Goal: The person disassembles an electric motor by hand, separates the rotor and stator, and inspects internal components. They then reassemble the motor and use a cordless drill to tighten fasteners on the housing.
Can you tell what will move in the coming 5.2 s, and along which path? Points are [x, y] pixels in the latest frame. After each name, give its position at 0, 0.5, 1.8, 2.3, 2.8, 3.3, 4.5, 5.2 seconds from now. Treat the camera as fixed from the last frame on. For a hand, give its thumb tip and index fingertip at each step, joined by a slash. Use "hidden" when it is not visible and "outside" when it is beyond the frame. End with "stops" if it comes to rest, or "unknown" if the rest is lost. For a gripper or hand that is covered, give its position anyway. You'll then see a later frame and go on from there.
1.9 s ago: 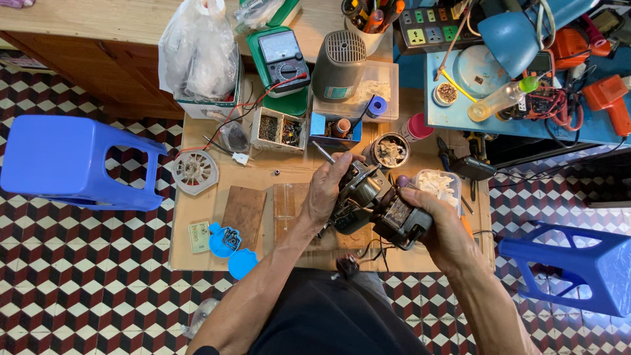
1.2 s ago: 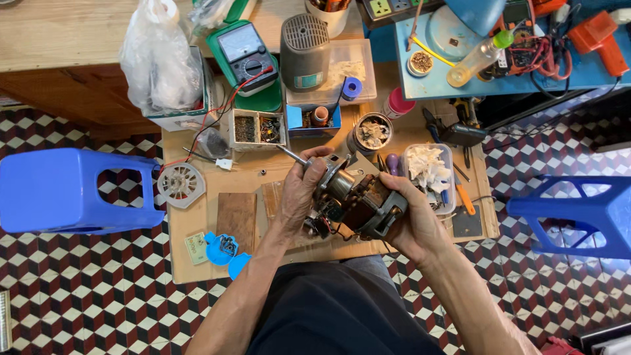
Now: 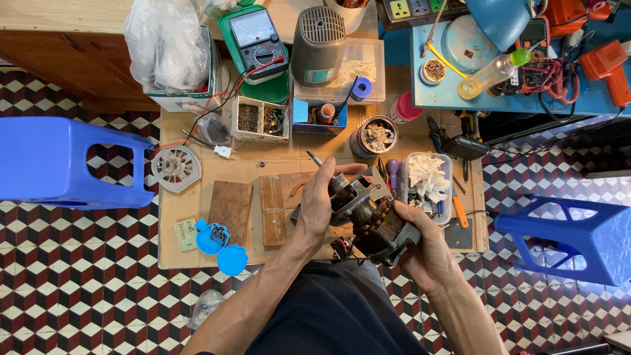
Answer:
metal rotor with shaft and end bracket: [352, 200] [356, 198] [375, 202] [371, 201] [367, 197] [367, 196] [342, 172] [327, 157]
motor stator with copper windings and end cover: [385, 234] [391, 233] [418, 248] [408, 234] [417, 230] [425, 230] [429, 209] [427, 198]
left hand: [327, 160]/[363, 168] [330, 159]/[364, 167] [349, 181]/[377, 187] [341, 175]/[370, 177] [338, 167]/[366, 166] [341, 167]/[369, 165] [315, 148]/[341, 145] [302, 133]/[327, 130]
right hand: [403, 206]/[388, 205] [408, 207]/[393, 206] [433, 237]/[400, 222] [432, 225]/[394, 211] [446, 224]/[399, 205] [456, 225]/[402, 206] [463, 203]/[408, 188] [467, 189]/[404, 177]

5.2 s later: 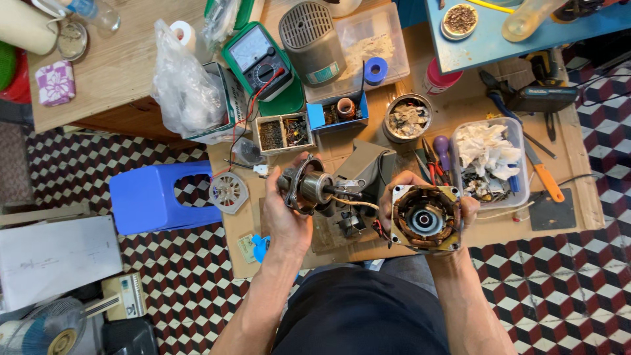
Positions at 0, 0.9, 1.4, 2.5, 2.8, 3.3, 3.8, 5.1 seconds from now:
metal rotor with shaft and end bracket: [309, 185] [305, 205] [304, 207] [281, 178] [268, 197] [306, 182] [325, 164] [328, 159]
motor stator with copper windings and end cover: [425, 217] [417, 246] [412, 252] [365, 185] [348, 192] [372, 185] [397, 165] [394, 153]
grey plastic fan neck housing: [366, 170] [366, 170] [366, 170] [362, 217] [328, 199] [345, 200] [359, 178] hidden
left hand: [274, 169]/[304, 155] [273, 185]/[305, 175] [274, 185]/[306, 175] [267, 169]/[286, 160] [259, 189]/[272, 183] [296, 175]/[304, 172] [311, 158]/[320, 161] [402, 159]/[388, 122]
right hand: [475, 202]/[397, 193] [464, 235]/[387, 219] [456, 241]/[380, 223] [396, 167]/[351, 164] [371, 173]/[338, 174] [389, 168]/[356, 172] [412, 135]/[378, 154] [403, 138]/[386, 145]

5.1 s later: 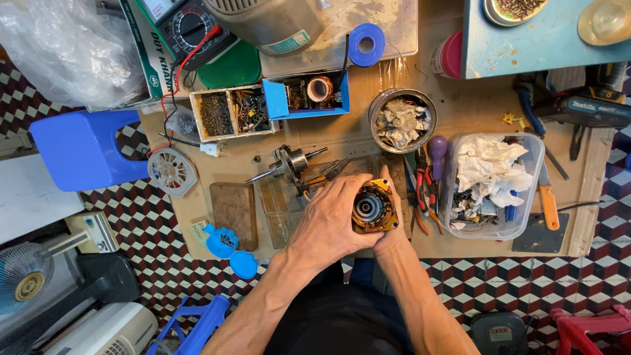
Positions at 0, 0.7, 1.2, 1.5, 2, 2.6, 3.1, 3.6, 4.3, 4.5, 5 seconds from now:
motor stator with copper windings and end cover: [371, 206] [344, 193] [344, 201] [350, 210] [363, 221] [363, 232] [346, 222] [325, 220] [318, 217] [315, 216] [304, 213]
left hand: [378, 234]/[367, 175] [356, 222]/[335, 165] [349, 237]/[334, 177] [352, 248]/[342, 181] [354, 263]/[324, 192] [360, 275]/[334, 222] [322, 230]/[320, 202] [291, 205]/[316, 189] [316, 234]/[313, 197] [303, 229]/[310, 202] [286, 218]/[304, 206]
right hand: [388, 170]/[364, 179] [375, 166]/[342, 171] [371, 171]/[345, 177] [375, 180]/[349, 185] [387, 192]/[347, 185] [396, 200]/[355, 185] [388, 207]/[355, 181] [393, 199]/[355, 179] [385, 204]/[357, 181] [377, 203]/[352, 181] [347, 211]/[343, 180]

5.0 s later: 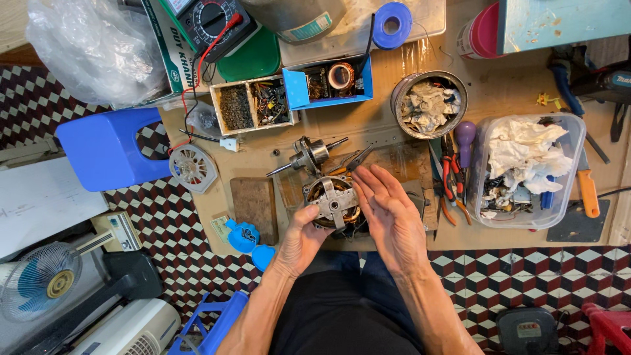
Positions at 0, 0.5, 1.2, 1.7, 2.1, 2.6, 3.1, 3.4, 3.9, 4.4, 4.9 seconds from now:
motor stator with copper windings and end cover: [331, 202] [324, 199] [330, 194] [333, 194] [328, 197] [325, 201] [326, 205] [325, 208] [316, 206] [319, 210] [322, 214]
left hand: [314, 207]/[330, 195] [302, 196]/[322, 187] [305, 185]/[329, 188] [308, 187]/[329, 180] [305, 193]/[324, 183] [302, 200]/[323, 188] [301, 206]/[324, 194] [303, 211]/[324, 197] [285, 205]/[312, 192] [291, 206]/[315, 192] [294, 208]/[316, 196]
right hand: [379, 197]/[372, 166] [367, 191]/[364, 164] [370, 178]/[367, 152] [377, 182]/[375, 154] [372, 187]/[369, 157] [448, 188]/[417, 170] [447, 199]/[437, 162] [422, 205]/[421, 172] [408, 204]/[403, 181] [431, 203]/[406, 173] [413, 223]/[406, 184]

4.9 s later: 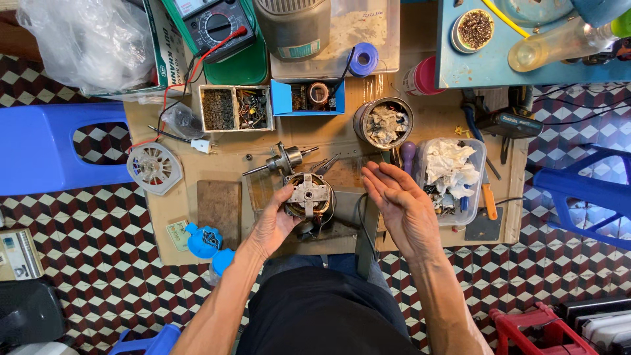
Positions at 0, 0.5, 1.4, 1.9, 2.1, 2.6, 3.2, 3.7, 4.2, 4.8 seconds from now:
motor stator with copper windings and end cover: [308, 196] [305, 196] [306, 197] [306, 200] [308, 202] [305, 219] [294, 218] stops
left hand: [286, 188]/[301, 183] [283, 185]/[302, 180] [285, 186]/[306, 183] [287, 191]/[306, 187] [292, 195]/[308, 189] [297, 224]/[303, 200] [283, 224]/[291, 203] [278, 225]/[290, 207] stops
right hand: [389, 191]/[382, 165] [372, 188]/[368, 173] [370, 201]/[361, 180] [379, 192]/[373, 181] [381, 191]/[375, 181] [354, 180]/[351, 172] [325, 142]/[320, 134] [323, 136]/[318, 132] [325, 135]/[321, 132] [315, 141]/[314, 138]

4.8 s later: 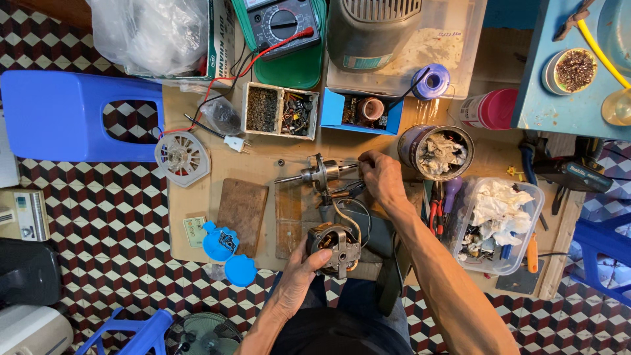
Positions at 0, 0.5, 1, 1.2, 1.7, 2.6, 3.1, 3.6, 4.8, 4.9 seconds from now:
motor stator with copper windings and end cover: [334, 250] [334, 251] [334, 252] [334, 251] [333, 248] [334, 246] [334, 247] [348, 244] [386, 213] [388, 210]
left hand: [324, 258]/[323, 232] [324, 258]/[325, 233] [324, 258]/[330, 234] [326, 257]/[330, 234] [323, 253]/[332, 234] [324, 252]/[333, 232] [324, 250]/[334, 230] [335, 240]/[345, 227] [325, 216]/[337, 219] [300, 206]/[308, 210]
right hand: [363, 162]/[361, 158] [362, 166]/[357, 161] [360, 167]/[352, 160] [361, 168]/[353, 162] [356, 165]/[352, 161] [349, 164]/[345, 161] [363, 153]/[361, 145] [374, 275]/[382, 227] [376, 221]/[386, 198] [383, 212]/[388, 199]

